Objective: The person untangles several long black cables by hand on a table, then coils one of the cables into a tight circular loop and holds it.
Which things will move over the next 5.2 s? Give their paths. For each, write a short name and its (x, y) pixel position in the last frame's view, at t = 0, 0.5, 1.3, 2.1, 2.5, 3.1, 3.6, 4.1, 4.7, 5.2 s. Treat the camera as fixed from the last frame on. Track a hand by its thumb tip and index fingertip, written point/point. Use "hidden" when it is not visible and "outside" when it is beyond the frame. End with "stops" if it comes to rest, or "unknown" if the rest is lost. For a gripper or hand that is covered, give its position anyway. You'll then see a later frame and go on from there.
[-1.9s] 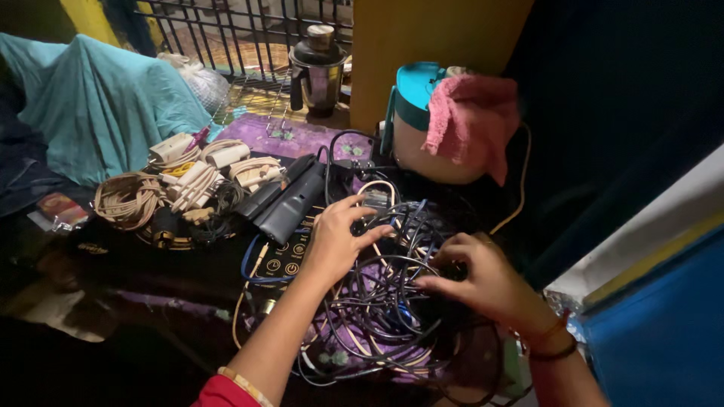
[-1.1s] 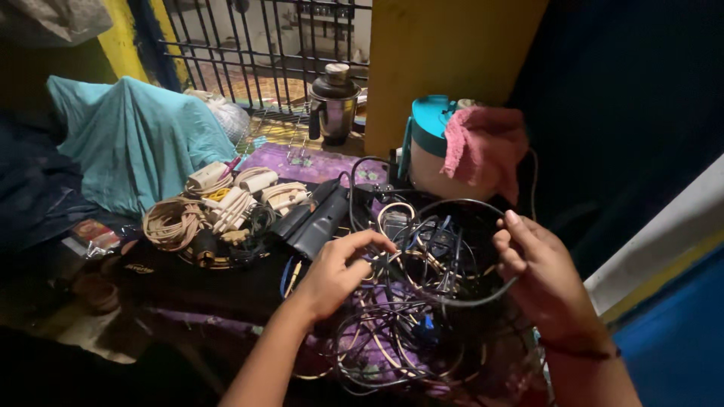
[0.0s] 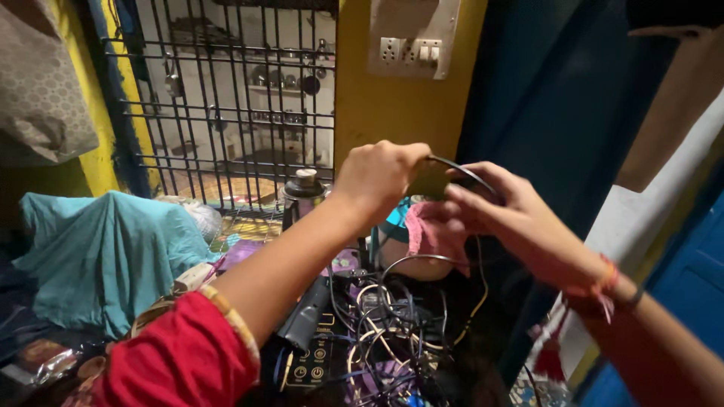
thick black cable: (450, 175) (459, 158) (429, 115) (372, 125) (363, 147) (351, 169) (363, 199) (389, 196) (429, 135) (430, 147)
tangle of black, white and blue cables: (390, 345) (390, 345) (390, 345) (392, 370) (391, 384) (387, 381) (393, 368) (403, 367) stops
left hand: (424, 163)/(418, 164) (443, 227)/(454, 215) (394, 125)/(403, 122) (318, 85)/(312, 79) (340, 117)/(316, 101) (341, 148)/(307, 125) (362, 188)/(344, 160) (380, 215)/(356, 167) (401, 134)/(407, 127) (400, 110)/(389, 105)
right hand: (465, 191)/(449, 185) (544, 34)/(510, 70) (441, 318)/(455, 240) (453, 354)/(462, 352) outside/(368, 395) (392, 383)/(393, 376) (374, 376)/(383, 370) (419, 256)/(419, 255) (449, 154)/(450, 145) (464, 203)/(473, 211)

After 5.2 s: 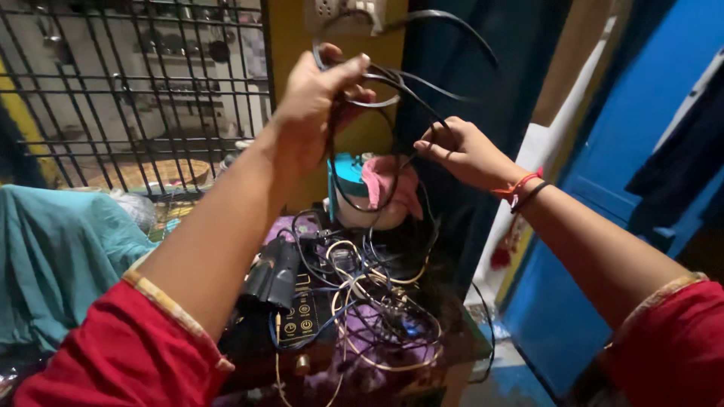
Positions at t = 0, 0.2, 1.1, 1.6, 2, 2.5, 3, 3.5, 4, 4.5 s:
thick black cable: (385, 96) (387, 112) (456, 95) (460, 130) (471, 137) (391, 91) (384, 51) (414, 202) (476, 239) (556, 330)
thin black cable with plug: hidden hidden hidden hidden hidden (481, 293) (522, 236) (549, 213) (589, 211) (621, 242)
tangle of black, white and blue cables: (373, 305) (373, 305) (373, 305) (373, 305) (437, 359) outside stops
left hand: (359, 61)/(344, 56) (359, 78)/(342, 75) (485, 94)/(443, 69) (483, 105)/(416, 85) (503, 104)/(418, 89) (408, 29)/(309, 4) outside (429, 190)/(400, 150) (440, 255)/(454, 195) (556, 265)/(515, 260)
right hand: (416, 146)/(423, 153) (420, 161)/(424, 172) (483, 73)/(480, 89) (491, 342)/(486, 296) outside/(440, 343) (489, 282)/(477, 276) (535, 204)/(519, 207) (556, 152)/(537, 158) (601, 127)/(580, 126) (627, 149)/(597, 146)

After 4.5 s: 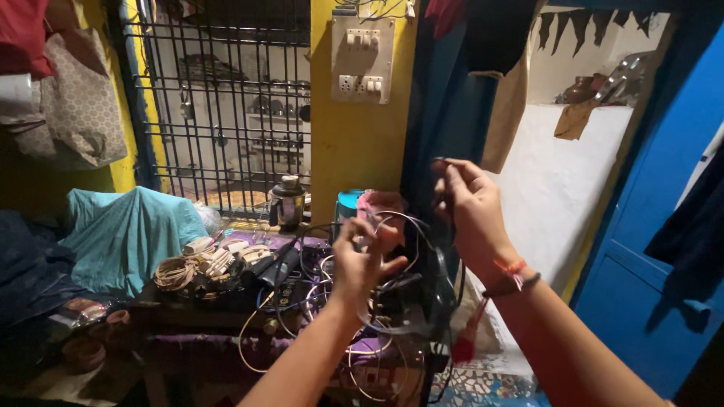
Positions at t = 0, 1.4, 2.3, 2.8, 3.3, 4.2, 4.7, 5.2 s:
thick black cable: (390, 277) (303, 329) (202, 355) (187, 361) (183, 360) outside outside outside
thin black cable with plug: (452, 232) (484, 351) (448, 404) outside outside outside outside outside
left hand: (381, 226)/(377, 232) (214, 293)/(278, 291) (111, 340)/(205, 312) (89, 351)/(190, 320) (98, 351)/(199, 305) (139, 388)/(165, 393) outside outside
right hand: (446, 168)/(433, 166) (520, 309)/(512, 297) (443, 357)/(482, 340) outside outside outside (404, 400)/outside (407, 391)/(406, 396)

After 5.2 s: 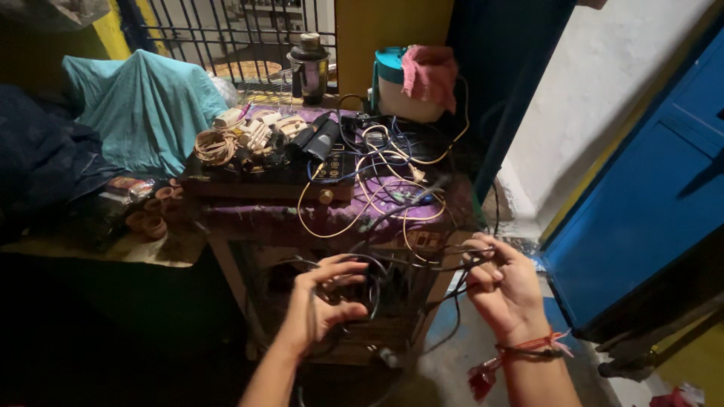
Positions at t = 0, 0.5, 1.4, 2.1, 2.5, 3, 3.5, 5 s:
thick black cable: (356, 292) (372, 298) (283, 286) (262, 265) (265, 243) (263, 248) (260, 260) (262, 265)
thin black cable with plug: (458, 277) (464, 283) (504, 255) (494, 185) (428, 198) (459, 108) (428, 82) (402, 136)
left hand: (367, 312)/(362, 268) (341, 245)/(365, 273) (201, 243)/(235, 268) (167, 238)/(208, 254) (168, 198)/(210, 226) (185, 215)/(212, 237) (182, 237)/(205, 264) (201, 243)/(216, 266)
right hand: (488, 238)/(489, 241) (468, 247)/(452, 255) (523, 207)/(508, 218) (471, 137)/(472, 136) (396, 184)/(408, 173) (458, 23)/(466, 39) (406, 20)/(430, 8) (402, 123)/(404, 119)

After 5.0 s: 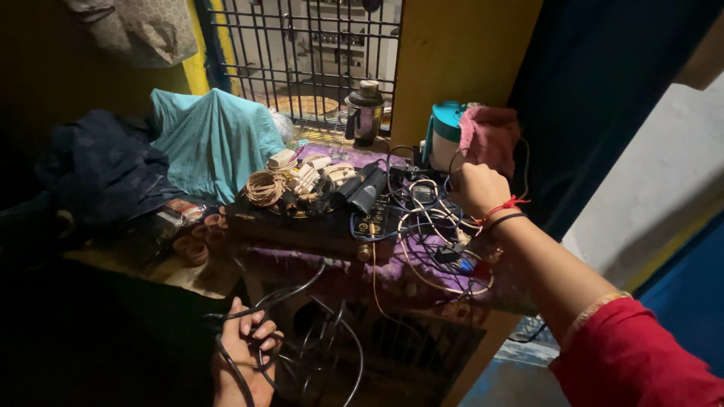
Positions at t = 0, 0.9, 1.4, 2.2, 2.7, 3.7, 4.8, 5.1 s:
thick black cable: (288, 333) (293, 370) (308, 387) outside outside outside outside outside
thin black cable with plug: (452, 209) (454, 246) stops
left hand: (233, 301)/(243, 330) (239, 320)/(244, 346) (257, 326)/(276, 339) (262, 372)/(275, 344) (283, 362)/(281, 373) (324, 406)/outside outside (375, 383)/(385, 374)
right hand: (453, 194)/(456, 190) (381, 330)/(381, 317) (357, 392)/(357, 336) (435, 366)/(444, 302) (428, 366)/(444, 322) (439, 368)/(434, 336) outside outside/(429, 394)

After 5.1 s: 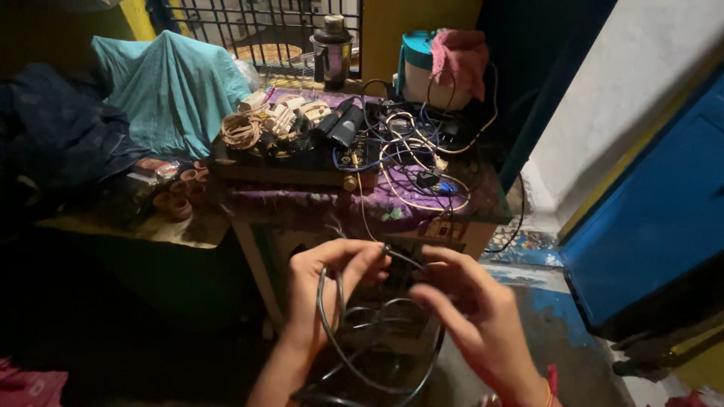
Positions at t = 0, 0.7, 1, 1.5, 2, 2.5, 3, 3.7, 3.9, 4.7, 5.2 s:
thick black cable: (379, 322) (403, 312) (408, 312) (404, 312) (410, 315) (409, 315) (410, 319) (412, 329) (412, 330) (418, 322) (408, 325)
left hand: (375, 249)/(383, 243) (387, 252)/(385, 213) (401, 268)/(403, 254) (408, 270)/(408, 260) (415, 279)/(418, 271) (417, 278)/(425, 278) (422, 276)/(430, 271) (422, 280)/(418, 319) (429, 279)/(424, 315) (432, 268)/(433, 302) (433, 294)/(425, 284)
right hand: (419, 289)/(422, 253) (461, 261)/(449, 246) (462, 256)/(449, 239) (443, 276)/(447, 240) (446, 284)/(445, 260) (445, 278)/(449, 247) (444, 291)/(446, 262) (439, 288)/(449, 269) (440, 290)/(453, 270) (440, 284)/(458, 269) (433, 298)/(438, 269)

